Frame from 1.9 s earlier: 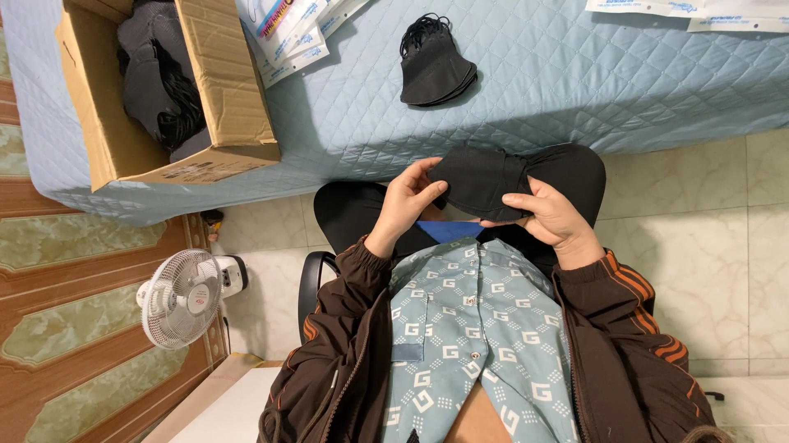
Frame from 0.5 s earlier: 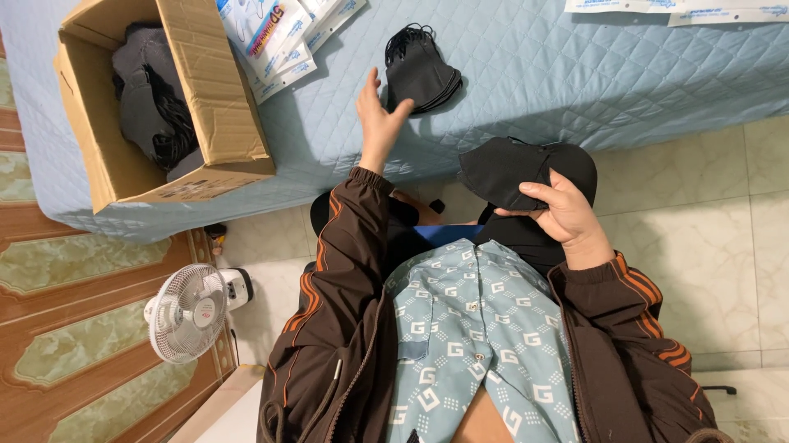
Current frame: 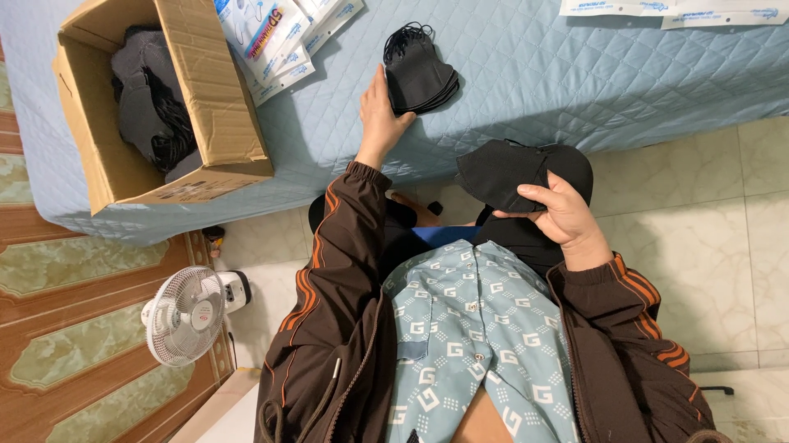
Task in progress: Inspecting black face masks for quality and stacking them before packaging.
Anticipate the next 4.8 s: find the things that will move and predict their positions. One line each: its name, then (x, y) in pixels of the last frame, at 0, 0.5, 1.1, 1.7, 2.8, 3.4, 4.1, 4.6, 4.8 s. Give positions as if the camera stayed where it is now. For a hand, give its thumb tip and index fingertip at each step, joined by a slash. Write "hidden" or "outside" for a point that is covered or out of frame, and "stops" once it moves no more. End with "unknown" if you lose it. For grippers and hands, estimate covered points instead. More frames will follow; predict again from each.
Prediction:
small bunch of black face masks: (504, 176) (483, 175) (476, 170) (485, 181) (491, 174) (507, 171) (501, 162) (461, 189) (461, 203)
black face mask: hidden hidden hidden hidden (437, 142) (419, 67) (417, 79) stops
left hand: (412, 111)/(380, 65) (443, 166)/(452, 160) (446, 183)/(427, 142) (462, 213)/(463, 181) (408, 159)/(416, 150) (417, 92)/(418, 80) (445, 159)/(442, 144) (434, 204)/(435, 203) (434, 213)/(436, 211)
right hand: (521, 188)/(507, 168) (500, 185)/(491, 168) (498, 187)/(483, 172) (486, 201)/(477, 179) (501, 191)/(495, 179) (519, 183)/(506, 179) (510, 183)/(504, 167) (502, 178)/(472, 179) (491, 189)/(467, 195)

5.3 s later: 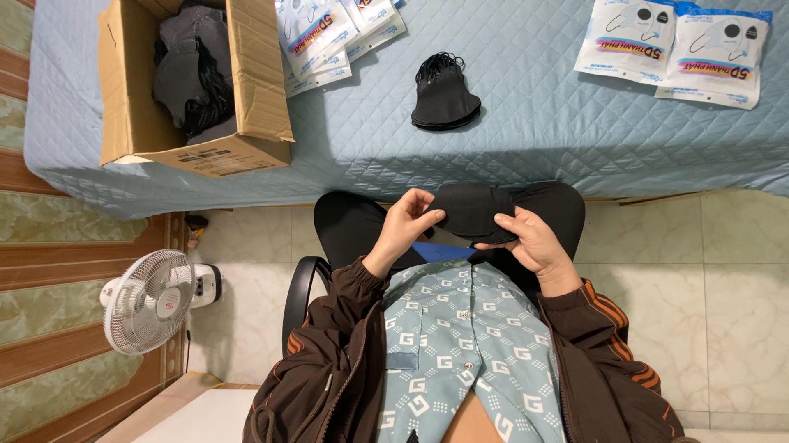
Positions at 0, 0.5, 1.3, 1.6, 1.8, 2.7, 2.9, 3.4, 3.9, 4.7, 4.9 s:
small bunch of black face masks: (473, 212) (475, 210) (503, 192) (504, 194) (506, 194) (475, 206) (473, 210) (468, 214) (477, 209) (497, 201) (494, 202)
black face mask: hidden (465, 206) (428, 102) (444, 94) (444, 94) (442, 97) (442, 97) (442, 97) (442, 97) hidden hidden
black face mask: hidden hidden hidden hidden hidden hidden hidden hidden (452, 207) (443, 96) (444, 97)
left hand: (442, 214)/(437, 203) (437, 210)/(435, 212) (409, 130)/(406, 107) (429, 113)/(418, 87) (427, 114)/(414, 89) (428, 194)/(447, 195) (440, 213)/(439, 201) (433, 216)/(433, 208) (425, 210)/(422, 198) (419, 108)/(410, 95) (421, 106)/(411, 94)
right hand: (495, 217)/(484, 210) (501, 211)/(485, 206) (526, 194)/(516, 190) (530, 195)/(517, 190) (533, 195)/(519, 190) (502, 206)/(491, 200) (499, 211)/(488, 205) (491, 214)/(480, 210) (502, 209)/(493, 204) (518, 203)/(515, 205) (516, 202)/(509, 203)

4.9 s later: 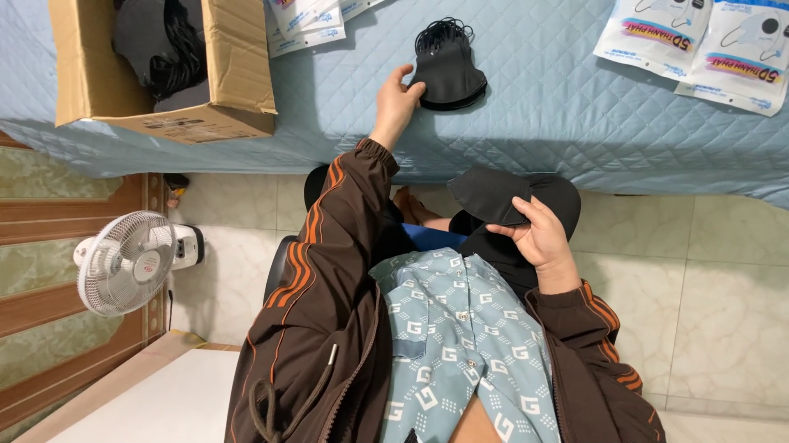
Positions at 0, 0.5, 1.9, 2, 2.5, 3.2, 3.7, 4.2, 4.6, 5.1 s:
small bunch of black face masks: (491, 197) (486, 195) (490, 190) (491, 185) (503, 182) (503, 177) (485, 183) (504, 189) (500, 184) (514, 148)
black face mask: hidden hidden (447, 178) (430, 156) (434, 27) (448, 74) (448, 74) (448, 74) hidden hidden
black face mask: hidden hidden hidden hidden hidden hidden hidden (466, 178) (443, 82) (451, 75)
left hand: (421, 82)/(411, 65) (431, 150)/(437, 145) (410, 178)/(414, 171) (394, 161)/(396, 152) (406, 61)/(397, 32) (437, 116)/(440, 115) (448, 186)/(443, 188) (432, 171)/(436, 168) (403, 86)/(406, 72) (418, 80)/(398, 64)
right hand: (514, 199)/(506, 199) (515, 198)/(503, 190) (505, 198)/(495, 191) (513, 195)/(504, 187) (536, 189)/(518, 176) (532, 188)/(518, 183) (512, 192)/(497, 186) (510, 198)/(499, 190) (518, 195)/(512, 193) (529, 155)/(523, 161)

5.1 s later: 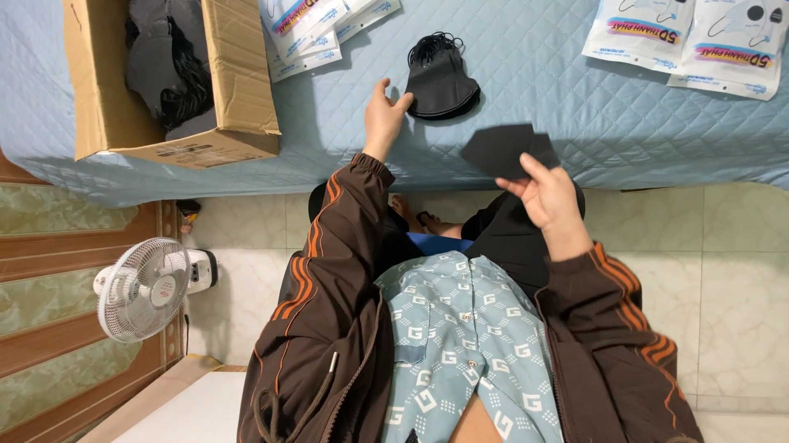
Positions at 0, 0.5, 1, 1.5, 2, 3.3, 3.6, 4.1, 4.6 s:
stack of black face masks: (441, 84) (441, 84) (441, 84) (441, 84) (443, 80) (449, 110) (449, 122) (436, 122) (397, 96)
small bunch of black face masks: (507, 151) (458, 114) (503, 124) (454, 63) hidden hidden hidden hidden hidden
black face mask: hidden (451, 114) (435, 42) hidden hidden hidden hidden hidden hidden
left hand: (410, 93)/(390, 80) (426, 116)/(428, 117) (407, 61)/(408, 49) (405, 85)/(399, 81) (427, 78)/(416, 76) (445, 118)/(411, 85) (450, 139)/(441, 69) (434, 134)/(431, 109) (407, 110)/(394, 92)
right hand: (521, 157)/(516, 164) (481, 101)/(469, 111) (521, 121)/(515, 122) (468, 66)/(468, 56) (451, 94)/(469, 93) (457, 111)/(461, 96) (454, 128)/(455, 119) (445, 126)/(452, 84) (471, 112)/(496, 75)

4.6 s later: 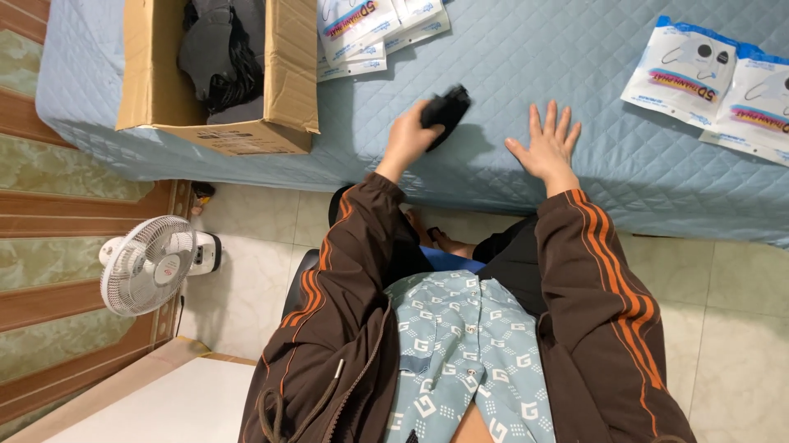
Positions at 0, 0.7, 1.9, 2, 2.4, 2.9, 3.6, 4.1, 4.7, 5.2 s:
stack of black face masks: (444, 114) (379, 97) (368, 89) (369, 89) (378, 96) (383, 115) (462, 177) (460, 178) (457, 181) (457, 187)
white and blue mask pouch: (355, 21) (355, 21) outside outside (505, 58) (504, 109) (509, 115) (513, 115) (511, 114) (505, 126)
left hand: (443, 128)/(433, 108) (387, 102)/(371, 94) (379, 99)/(371, 94) (380, 99)/(372, 94) (387, 103)/(372, 97) (397, 118)/(380, 103) (467, 180)/(465, 154) (464, 182)/(461, 154) (472, 179)/(465, 144) (472, 158)/(463, 143)
right hand: (505, 138)/(533, 106) (502, 137)/(532, 104) (403, 19)/(383, 12) (412, 22)/(396, 15) (529, 99)/(525, 94) (492, 152)/(495, 144) (495, 156)/(497, 158) (494, 152)/(500, 154) (481, 154)/(492, 169) (470, 160)/(481, 170)

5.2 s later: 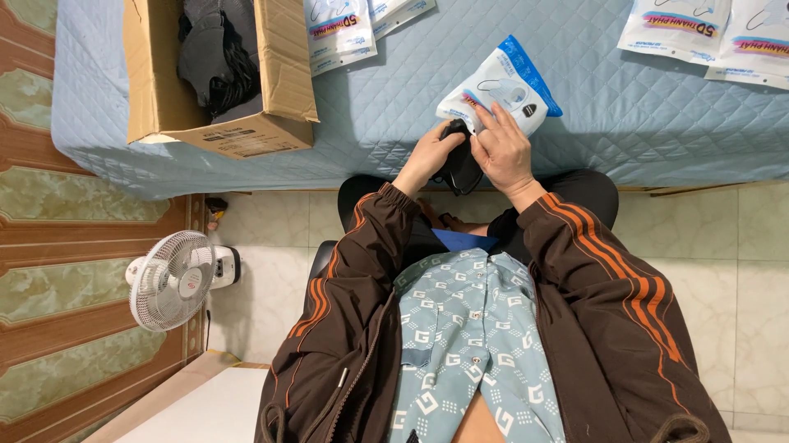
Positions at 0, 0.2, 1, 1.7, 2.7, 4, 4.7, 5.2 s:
white and blue mask pouch: (501, 94) (496, 97) (480, 108) (478, 110) (468, 108) (458, 113) (472, 106) (544, 48)
left hand: (471, 130)/(461, 118) (468, 128)/(460, 125) (461, 131)/(443, 135) (469, 147)/(459, 146) (454, 138)/(454, 127) (447, 137)/(449, 123) (447, 137)/(445, 137) (449, 121)/(427, 95)
right hand: (470, 133)/(482, 142) (466, 138)/(478, 146) (464, 147)/(476, 157) (461, 133)/(461, 121) (455, 140)/(453, 124) (473, 140)/(475, 143) (480, 133)/(485, 138) (554, 75)/(556, 78)

